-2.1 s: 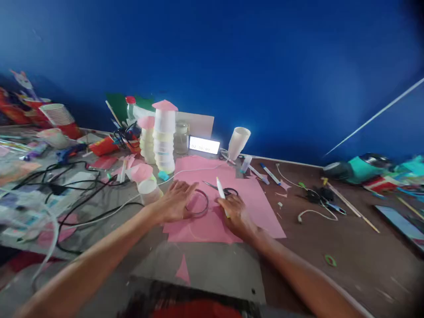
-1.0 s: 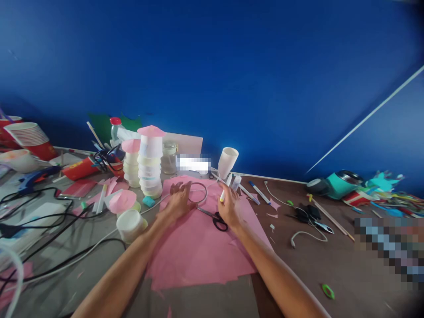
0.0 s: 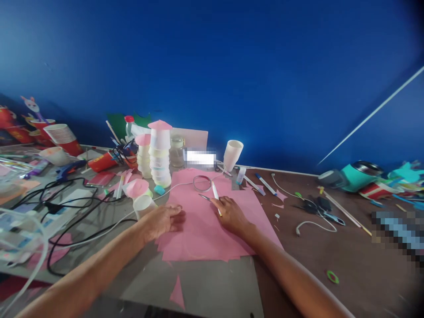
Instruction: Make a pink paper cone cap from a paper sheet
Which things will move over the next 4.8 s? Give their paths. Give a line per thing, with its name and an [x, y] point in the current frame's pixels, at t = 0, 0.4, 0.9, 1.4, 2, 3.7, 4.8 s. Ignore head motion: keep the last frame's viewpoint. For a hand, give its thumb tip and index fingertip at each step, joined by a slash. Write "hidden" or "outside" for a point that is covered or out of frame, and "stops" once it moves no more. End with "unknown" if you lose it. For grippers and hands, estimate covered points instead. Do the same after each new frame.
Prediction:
pink paper sheet: [215, 224] [224, 224] [228, 223] [214, 235] [199, 163] [202, 165] [208, 165]
black-handled scissors: [209, 200] [210, 200] [214, 203] [230, 190] hidden [229, 198] [225, 176]
white pen: [216, 196] [216, 196] [218, 196] [235, 184] [235, 186] [213, 213] [213, 213]
left hand: [184, 208]/[183, 208] [192, 205]/[193, 207] [204, 201]/[206, 204] [187, 217]/[188, 209] [180, 177]/[176, 173] [185, 184]/[187, 177] [185, 187]/[186, 183]
right hand: [218, 208]/[210, 201] [218, 209]/[210, 202] [221, 208]/[211, 200] [235, 197]/[226, 187] [236, 199]/[228, 187] [239, 207]/[234, 202] [231, 192]/[231, 186]

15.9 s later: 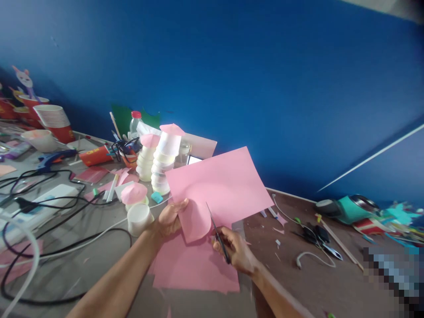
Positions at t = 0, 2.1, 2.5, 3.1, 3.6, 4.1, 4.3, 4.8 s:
pink paper sheet: hidden [218, 194] [220, 197] [216, 196] [212, 196] [219, 201] stops
right hand: [210, 243]/[212, 241] [211, 247]/[215, 244] [214, 248]/[215, 246] [215, 247]/[215, 244] [225, 247]/[217, 245] [219, 248]/[216, 246] [216, 252]/[218, 250] [217, 251]/[221, 249]

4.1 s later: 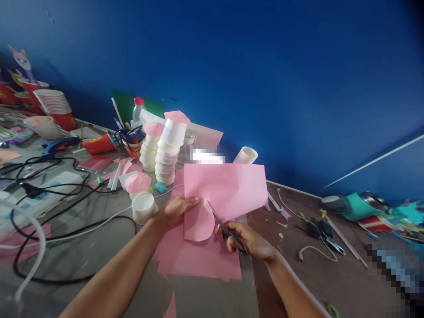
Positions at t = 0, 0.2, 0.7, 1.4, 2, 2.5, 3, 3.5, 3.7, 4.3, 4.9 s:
pink paper sheet: [224, 193] [226, 195] [224, 195] [226, 196] [227, 196] [228, 196] [227, 196] [227, 193] [243, 184] [241, 193] [239, 198]
black-handled scissors: [225, 229] [224, 230] [224, 229] [225, 230] [225, 230] [225, 231] [225, 231] [229, 225] [241, 218] [223, 223] [219, 223]
left hand: [201, 200]/[201, 203] [202, 202]/[203, 205] [202, 201]/[202, 204] [202, 201]/[203, 202] [202, 201]/[204, 203] [200, 194]/[200, 203] [200, 194]/[201, 202] [196, 190]/[207, 195] [199, 201]/[211, 198] [208, 200]/[204, 203] [206, 194]/[204, 195]
right hand: [223, 239]/[220, 237] [220, 243]/[222, 241] [221, 241]/[224, 240] [221, 238]/[224, 241] [222, 240]/[219, 238] [222, 244]/[221, 240] [222, 245]/[221, 240] [224, 232]/[222, 228] [232, 219]/[229, 213] [214, 222]/[213, 218] [209, 228]/[210, 222]

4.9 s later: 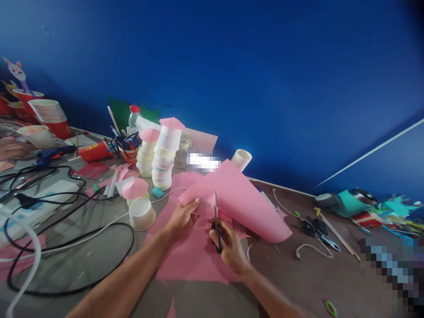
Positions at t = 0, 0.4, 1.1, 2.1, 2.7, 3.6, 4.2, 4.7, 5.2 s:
pink paper sheet: [235, 200] [241, 206] [241, 206] [242, 206] [241, 207] [234, 209] [232, 211] [236, 209] [238, 209]
left hand: [202, 197]/[201, 198] [207, 202]/[204, 203] [207, 201]/[207, 202] [204, 202]/[204, 203] [202, 201]/[202, 203] [197, 198]/[200, 200] [198, 197]/[197, 199] [200, 198]/[201, 200] [202, 201]/[198, 208]
right hand: [207, 231]/[208, 225] [210, 227]/[213, 226] [211, 227]/[214, 228] [210, 228]/[215, 231] [210, 228]/[215, 231] [209, 231]/[212, 227] [210, 230]/[213, 228] [216, 228]/[214, 226] [218, 227]/[215, 225]

